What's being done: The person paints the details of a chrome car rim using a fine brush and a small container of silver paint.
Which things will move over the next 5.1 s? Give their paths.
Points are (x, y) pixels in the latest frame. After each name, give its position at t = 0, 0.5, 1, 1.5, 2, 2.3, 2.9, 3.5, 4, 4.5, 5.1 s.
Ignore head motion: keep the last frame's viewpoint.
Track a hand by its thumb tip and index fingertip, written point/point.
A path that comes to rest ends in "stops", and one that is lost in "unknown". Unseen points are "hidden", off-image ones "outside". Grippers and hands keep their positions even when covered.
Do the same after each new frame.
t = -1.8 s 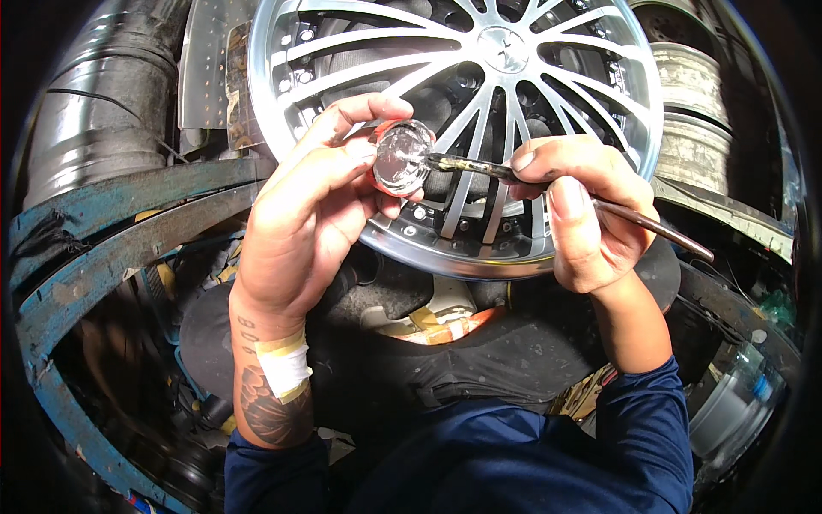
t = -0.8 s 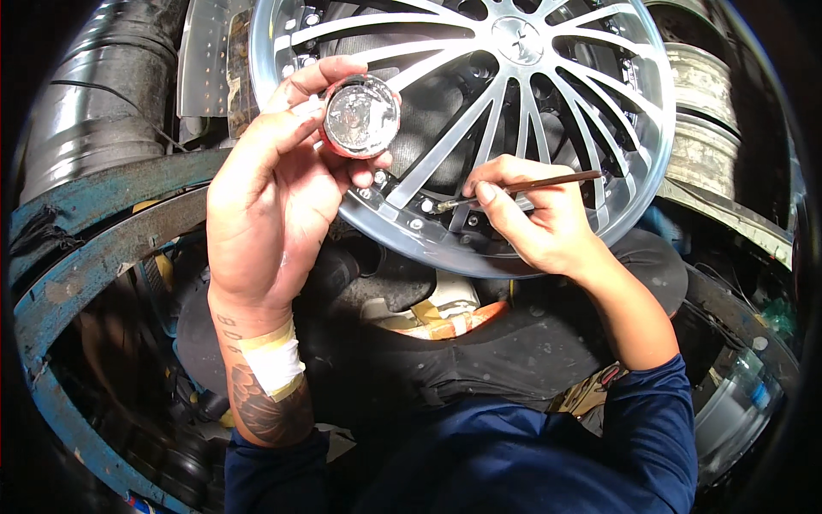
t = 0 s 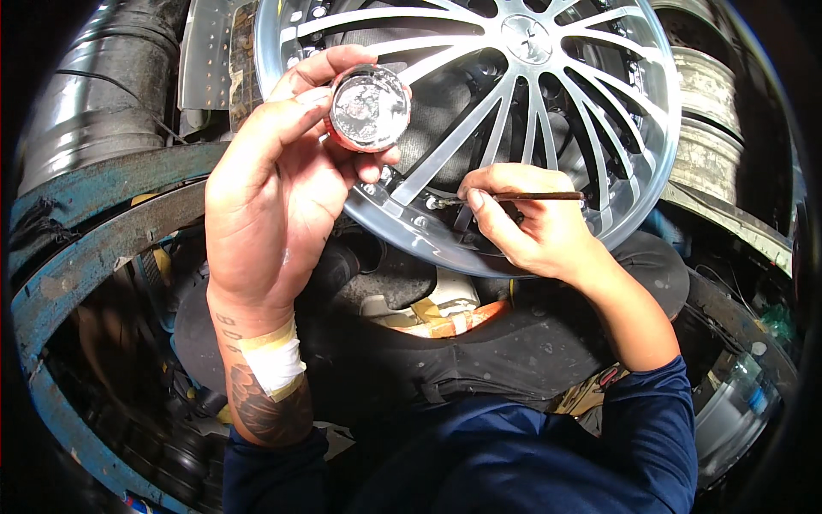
small red cap of silver paint: (369, 109) (371, 109) (404, 126) (417, 136) (415, 137) (392, 126) (381, 119) stops
fine brown-handled paintbrush: (509, 197) (509, 201) (606, 185) (587, 196) (597, 181) (582, 183) (518, 205) (510, 205) (512, 206) (518, 191) (514, 196)
left hand: (296, 87)/(364, 55) (297, 90)/(368, 56) (345, 104)/(393, 72) (369, 116)/(404, 81) (368, 115)/(404, 82) (333, 106)/(382, 71) (309, 98)/(370, 62) (313, 98)/(376, 63) (309, 101)/(373, 65) (315, 97)/(376, 62) (311, 94)/(374, 61)
right hand: (473, 198)/(469, 190) (474, 198)/(469, 189) (604, 181)/(582, 159) (565, 195)/(544, 165) (595, 176)/(570, 151) (582, 172)/(553, 163) (485, 204)/(475, 195) (476, 205)/(469, 193) (476, 207)/(469, 195) (487, 194)/(480, 189) (481, 196)/(473, 190)

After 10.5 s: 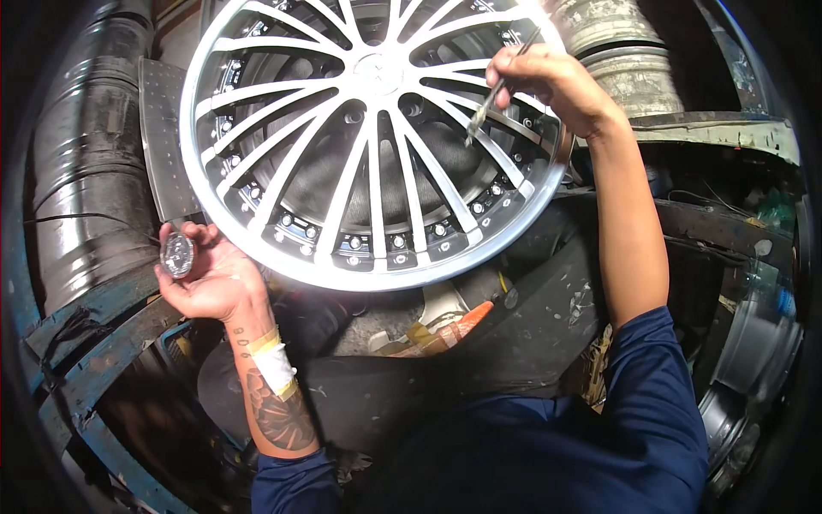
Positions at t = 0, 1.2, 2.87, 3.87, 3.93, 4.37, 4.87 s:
small red cap of silver paint: (177, 254) (150, 207) (311, 241) (220, 207) stops
fine brown-handled paintbrush: (501, 85) (467, 126) (419, 218) (381, 205) (379, 208) (376, 218) (378, 217)
chrome multi-spoke car rim: (376, 98) (365, 104) (366, 114) stops
left hand: (158, 267)/(166, 221) (136, 218)/(147, 177) (275, 233)/(312, 200) (167, 226)/(203, 174) stops
right hand: (504, 61)/(496, 77) (469, 96)/(459, 116) (395, 221)/(370, 215) (355, 219)/(355, 218) (354, 223)/(354, 220) (353, 230)/(352, 225) (353, 229)/(351, 224)

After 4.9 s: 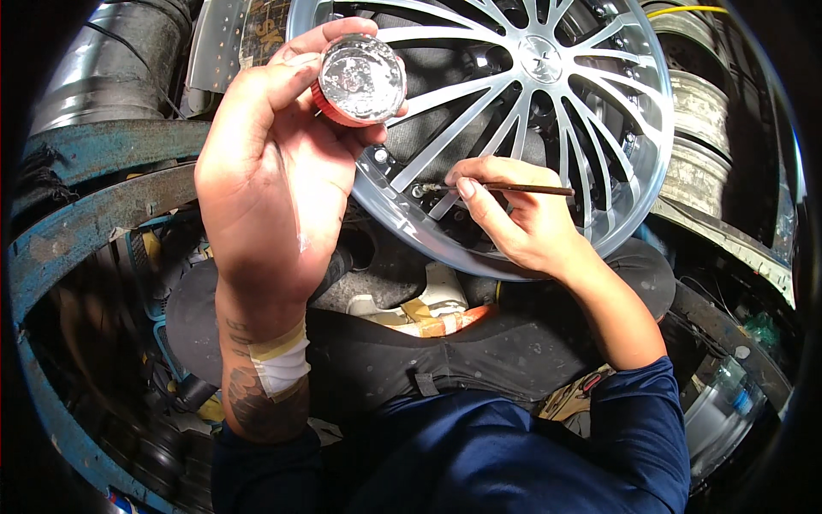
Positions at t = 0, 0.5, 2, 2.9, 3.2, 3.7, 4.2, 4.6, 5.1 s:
small red cap of silver paint: (361, 80) (357, 81) (416, 123) (373, 84) stops
fine brown-handled paintbrush: (496, 186) (495, 188) (588, 164) (501, 183) (503, 179) (502, 181) (500, 182) (500, 183) (505, 178)
left hand: (267, 62)/(362, 26) (259, 63)/(365, 25) (367, 91)/(419, 68) (284, 65)/(379, 30) (284, 65)/(379, 30) (283, 62)/(382, 28) (280, 60)/(376, 27) (286, 54)/(389, 18) (294, 51)/(391, 18)
right hand: (463, 186)/(458, 179) (465, 187)/(460, 179) (609, 163)/(575, 137) (471, 184)/(461, 178) (472, 180)/(462, 174) (469, 178)/(459, 175) (466, 181)/(459, 177) (468, 182)/(459, 181) (472, 177)/(463, 174)

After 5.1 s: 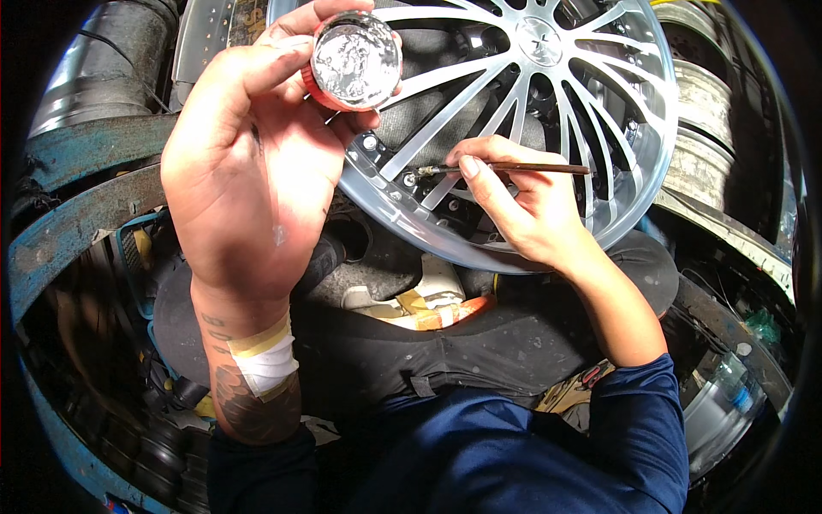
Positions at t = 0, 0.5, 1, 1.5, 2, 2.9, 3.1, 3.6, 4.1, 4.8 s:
small red cap of silver paint: (353, 60) (353, 61) (353, 61) (351, 62) (353, 61) (349, 61) (353, 61) (346, 61) (344, 58) (200, 114)
fine brown-handled paintbrush: (502, 166) (498, 170) (504, 166) (505, 165) (501, 168) (500, 168) (503, 168) (505, 160) (509, 159) (679, 130)
chrome multi-spoke car rim: (507, 64) (507, 64) (507, 64) (507, 64) (507, 64) (507, 64) (507, 64) (507, 64) (507, 64) (557, 62)
left hand: (257, 30)/outside (254, 45)/(327, 5) (258, 29)/outside (256, 21)/outside (253, 27)/outside (235, 54)/(298, 17) outside (238, 38)/outside (231, 42)/(325, 1) (163, 111)/(213, 61)
right hand: (467, 165)/(457, 162) (462, 168)/(453, 165) (468, 164)/(458, 161) (468, 164)/(460, 163) (466, 167)/(457, 166) (466, 166)/(459, 170) (467, 169)/(460, 171) (473, 158)/(461, 152) (475, 154)/(464, 151) (724, 117)/(700, 110)

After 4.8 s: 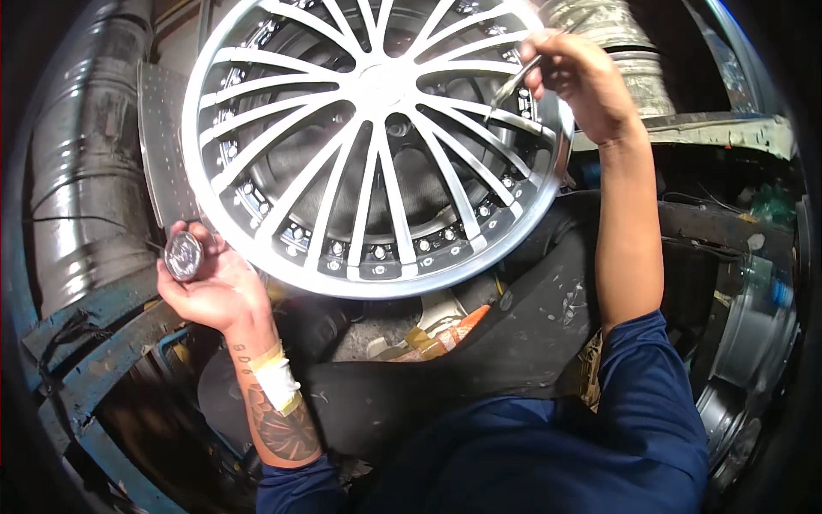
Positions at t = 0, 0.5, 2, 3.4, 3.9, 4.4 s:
small red cap of silver paint: (184, 256) (227, 272) (258, 229) (273, 230) (231, 212) (220, 215)
fine brown-handled paintbrush: (518, 80) (475, 101) (390, 155) (369, 194) (367, 189) (361, 209)
left hand: (160, 261)/(177, 220) (189, 281)/(207, 239) (214, 219)/(259, 189) (237, 222)/(276, 189) (188, 218)/(220, 175) (174, 223)/(209, 178)
right hand: (554, 27)/(529, 41) (468, 90)/(469, 109) (386, 134)/(358, 146) (357, 188)/(339, 186) (341, 200)/(340, 206) (335, 223)/(332, 218)

